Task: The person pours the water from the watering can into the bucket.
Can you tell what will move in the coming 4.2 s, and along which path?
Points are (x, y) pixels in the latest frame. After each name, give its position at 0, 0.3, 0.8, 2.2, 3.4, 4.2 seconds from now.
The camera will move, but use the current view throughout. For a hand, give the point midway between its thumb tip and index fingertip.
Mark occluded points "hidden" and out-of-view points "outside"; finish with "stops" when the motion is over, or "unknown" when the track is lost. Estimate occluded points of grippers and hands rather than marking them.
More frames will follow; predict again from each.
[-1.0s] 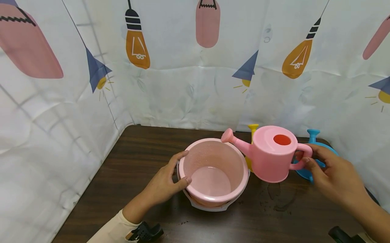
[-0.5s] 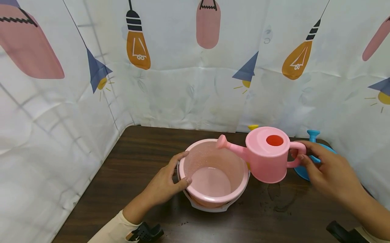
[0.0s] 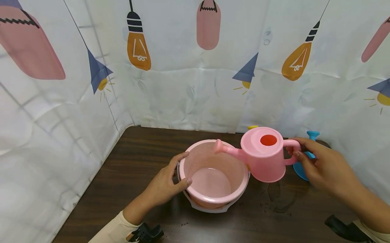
pink watering can: (264, 156) (262, 155) (261, 153) (257, 151) stops
right hand: (287, 150) (285, 148) (282, 144) (275, 140) (273, 141) (271, 142)

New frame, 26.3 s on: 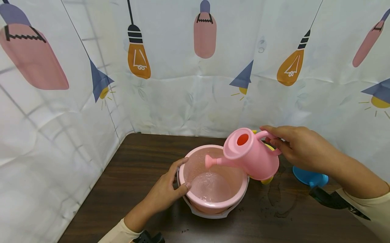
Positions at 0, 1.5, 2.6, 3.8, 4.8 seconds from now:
right hand: (262, 139) (263, 138) (260, 136) (255, 135) (256, 136)

